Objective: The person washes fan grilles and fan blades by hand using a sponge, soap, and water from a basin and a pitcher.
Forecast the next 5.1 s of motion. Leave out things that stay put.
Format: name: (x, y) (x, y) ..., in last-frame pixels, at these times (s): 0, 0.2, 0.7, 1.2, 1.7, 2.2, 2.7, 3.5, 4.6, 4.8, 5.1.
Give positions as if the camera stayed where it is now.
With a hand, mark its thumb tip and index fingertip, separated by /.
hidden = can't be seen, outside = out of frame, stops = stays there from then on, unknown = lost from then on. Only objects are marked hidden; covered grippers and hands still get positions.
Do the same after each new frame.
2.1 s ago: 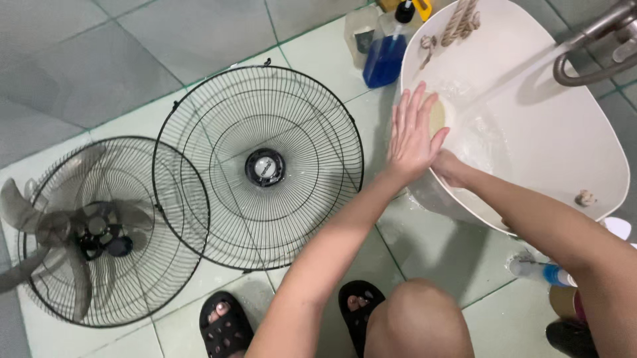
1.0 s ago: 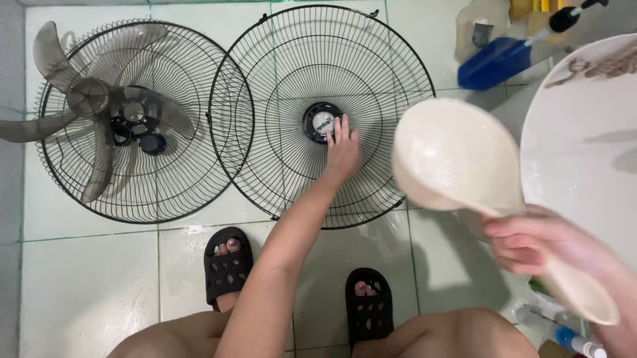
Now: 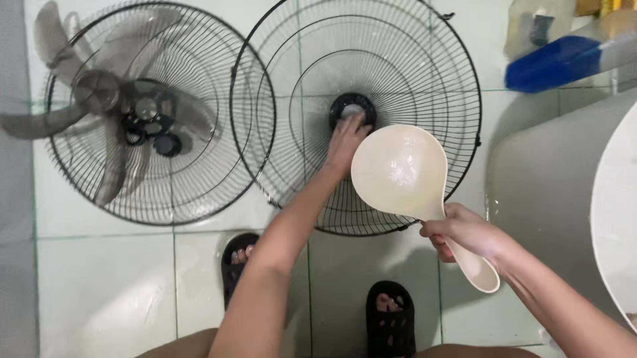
cream plastic water dipper: (400, 171) (370, 190) (300, 169) (420, 210) (585, 46) outside (583, 157) (597, 228) (388, 210) (331, 194) (335, 197)
left hand: (366, 142)/(365, 124) (323, 160)/(324, 139) (268, 162)/(244, 136) (368, 217)/(377, 191) (427, 117)/(429, 97) (427, 223)/(443, 190) (332, 229)/(362, 207) (428, 188)/(443, 158) (286, 237)/(297, 180) (263, 188)/(268, 161) (258, 194)/(259, 163)
right hand: (422, 231)/(440, 233) (402, 247)/(400, 243) (335, 216)/(346, 220) (443, 261)/(443, 263) (520, 126)/(538, 117) outside (550, 193)/(543, 195) outside/(626, 321) (417, 255)/(425, 259) (365, 223)/(373, 232) (369, 222)/(374, 237)

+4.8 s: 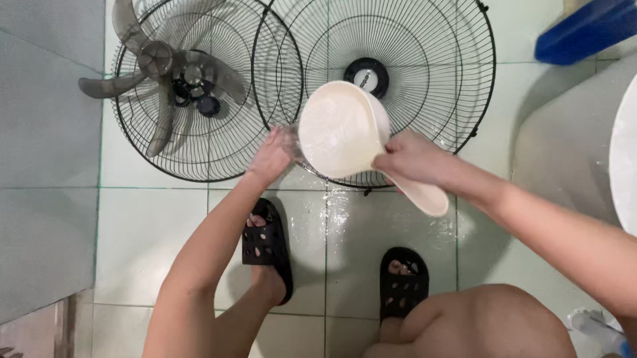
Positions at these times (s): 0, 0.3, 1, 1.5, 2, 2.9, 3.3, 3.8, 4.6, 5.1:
black front fan grille with logo hub: (367, 78) (367, 78) (367, 78) (367, 78) (368, 87) outside outside (366, 21) outside outside
black rear fan grille: (206, 82) (206, 82) (206, 82) (206, 82) (206, 82) (206, 82) (206, 82) (206, 82) (176, 97) (182, 90)
cream plastic water dipper: (343, 130) (347, 132) (424, 113) outside (591, 117) outside outside outside hidden hidden
left hand: (290, 155)/(293, 131) (284, 157)/(285, 128) (387, 133)/(390, 126) (557, 71)/(537, 83) (508, 134)/(504, 111) outside outside outside outside outside
right hand: (375, 162)/(384, 173) (379, 160)/(384, 177) (456, 168)/(464, 163) outside (558, 164)/(561, 173) (516, 37)/(500, 49) (456, 72)/(437, 88) (441, 98)/(421, 110) (255, 153)/(245, 140) (256, 153)/(243, 126)

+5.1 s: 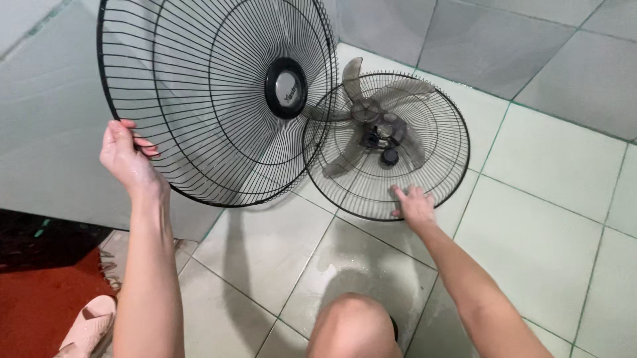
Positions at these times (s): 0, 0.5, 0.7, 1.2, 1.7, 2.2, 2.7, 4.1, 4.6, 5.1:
black front fan grille with logo hub: (229, 87) (254, 65) (299, 75) (350, 81) (295, 90) (296, 100) (291, 127) (368, 130) (375, 141) (375, 141)
black rear fan grille: (386, 144) (449, 181) (478, 202) (512, 220) (506, 209) (496, 203) (512, 215) (561, 221) (545, 218) (545, 218)
translucent gray fan blade: (365, 110) (434, 144) (462, 164) (498, 187) (491, 177) (484, 172) (500, 184) (500, 184) (555, 194) (540, 194)
left hand: (108, 122)/(131, 128) (157, 89)/(180, 98) (236, 79)/(251, 87) (290, 111)/(294, 117) (204, 135)/(221, 140) (204, 138)/(222, 144) (180, 174)/(196, 180) (367, 214)/(364, 206) (583, 227)/(600, 226) outside
right hand: (392, 214)/(395, 188) (460, 258)/(462, 230) (497, 284)/(499, 257) (517, 273)/(519, 250) (394, 203)/(396, 192) (391, 209)/(393, 200) (367, 186)/(370, 178) (539, 301)/(522, 273) outside outside

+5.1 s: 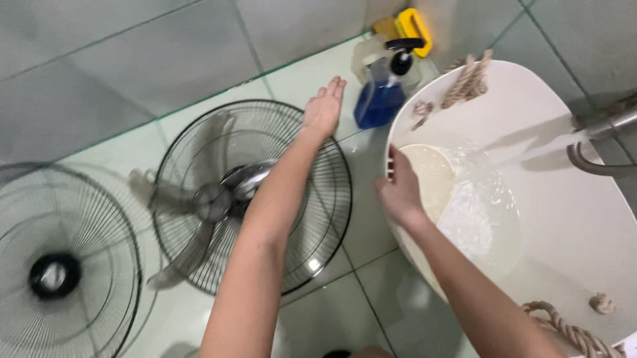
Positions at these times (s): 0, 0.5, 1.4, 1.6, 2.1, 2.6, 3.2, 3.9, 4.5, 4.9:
cream plastic water dipper: (423, 181) (423, 181) (423, 181) (423, 181) (467, 218) (486, 199) (462, 211) (440, 183) stops
clear plastic soap dish: (369, 57) (350, 60) (355, 249) (357, 263) (346, 213) (351, 183) (346, 137) (358, 59) (328, 96) (257, 261)
yellow and green sponge: hidden hidden (362, 273) (364, 282) (352, 264) (351, 226) (330, 166) (352, 63) (323, 99) (246, 287)
left hand: (332, 104)/(341, 79) (359, 76)/(359, 73) (372, 286)/(369, 281) (372, 294)/(369, 290) (362, 263)/(363, 253) (368, 222)/(370, 219) (357, 167)/(357, 160) (383, 86)/(383, 81) (353, 117)/(350, 112) (285, 289)/(284, 273)
right hand: (379, 177)/(388, 141) (393, 177)/(403, 139) (455, 203)/(479, 199) (440, 208)/(443, 217) (500, 246)/(483, 245) (544, 253)/(534, 260) (475, 199)/(482, 206) (417, 76)/(420, 28) (408, 81)/(415, 20) (436, 166)/(470, 137)

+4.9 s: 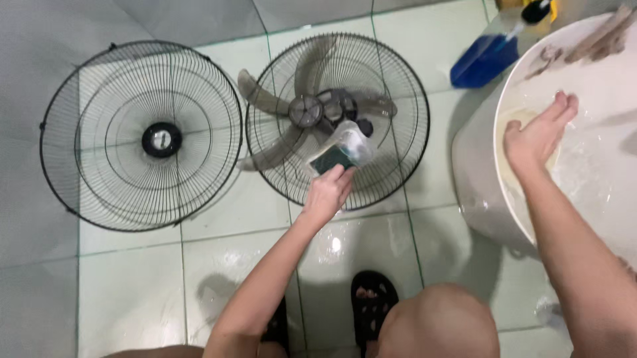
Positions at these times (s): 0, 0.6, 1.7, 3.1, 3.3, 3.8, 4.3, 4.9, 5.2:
translucent gray fan blade: (306, 110) (306, 110) (325, 106) (326, 110) (328, 111) (316, 110) stops
cream plastic water dipper: (526, 144) (517, 144) (355, 114) (358, 137) (365, 137) (546, 138) (483, 141) stops
clear plastic soap dish: (338, 151) (396, 225) (380, 223) (380, 223) (380, 223) (380, 223) (380, 223) (395, 219) (396, 219)
yellow and green sponge: (331, 160) (402, 227) (370, 221) (370, 221) (370, 221) (370, 221) (382, 225) (393, 229) (400, 229)
left hand: (351, 186)/(354, 171) (389, 247)/(399, 243) (329, 127)/(330, 110) (357, 141)/(357, 140) (359, 149)/(364, 141) (389, 196)/(396, 199) (389, 221)/(395, 213) (378, 227)/(401, 217) (394, 228)/(415, 215)
right hand: (520, 121)/(568, 97) (507, 150)/(499, 158) (374, 159)/(375, 163) (364, 183)/(370, 192) (376, 191)/(380, 198) (530, 183)/(519, 175) (545, 170)/(519, 169) (409, 225)/(405, 238) (420, 220)/(415, 228)

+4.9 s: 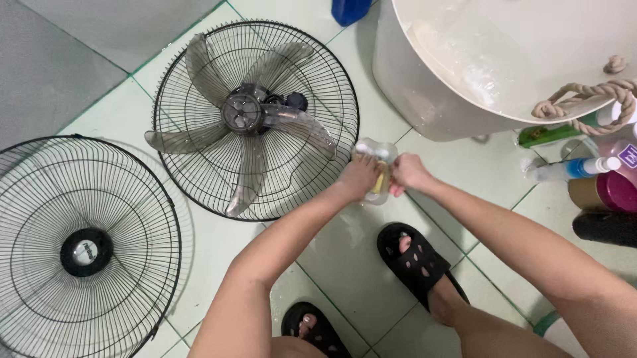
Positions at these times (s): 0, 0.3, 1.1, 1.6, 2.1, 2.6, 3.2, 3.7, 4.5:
translucent gray fan blade: (242, 112) (242, 112) (242, 112) (236, 115) (229, 124) (219, 86) (231, 67) (223, 72) (225, 93)
clear plastic soap dish: (374, 170) (376, 169) (367, 157) (323, 181) stops
yellow and green sponge: (378, 179) (384, 176) (296, 173) (221, 170) (211, 156) (172, 124) (158, 153) (142, 157) (182, 140)
left hand: (362, 188)/(376, 166) (376, 179)/(385, 156) (373, 148)/(373, 132) (245, 179)/(218, 162) (235, 153)/(211, 152) (207, 121)/(185, 110) (196, 145)/(181, 137) (169, 151)/(160, 147) (211, 140)/(193, 124)
right hand: (388, 167)/(392, 180) (394, 157)/(394, 167) (385, 130)/(389, 129) (237, 110)/(249, 93) (239, 119)/(248, 110) (223, 90)/(232, 100) (235, 71)/(240, 79) (234, 76)/(235, 85) (232, 92)/(234, 107)

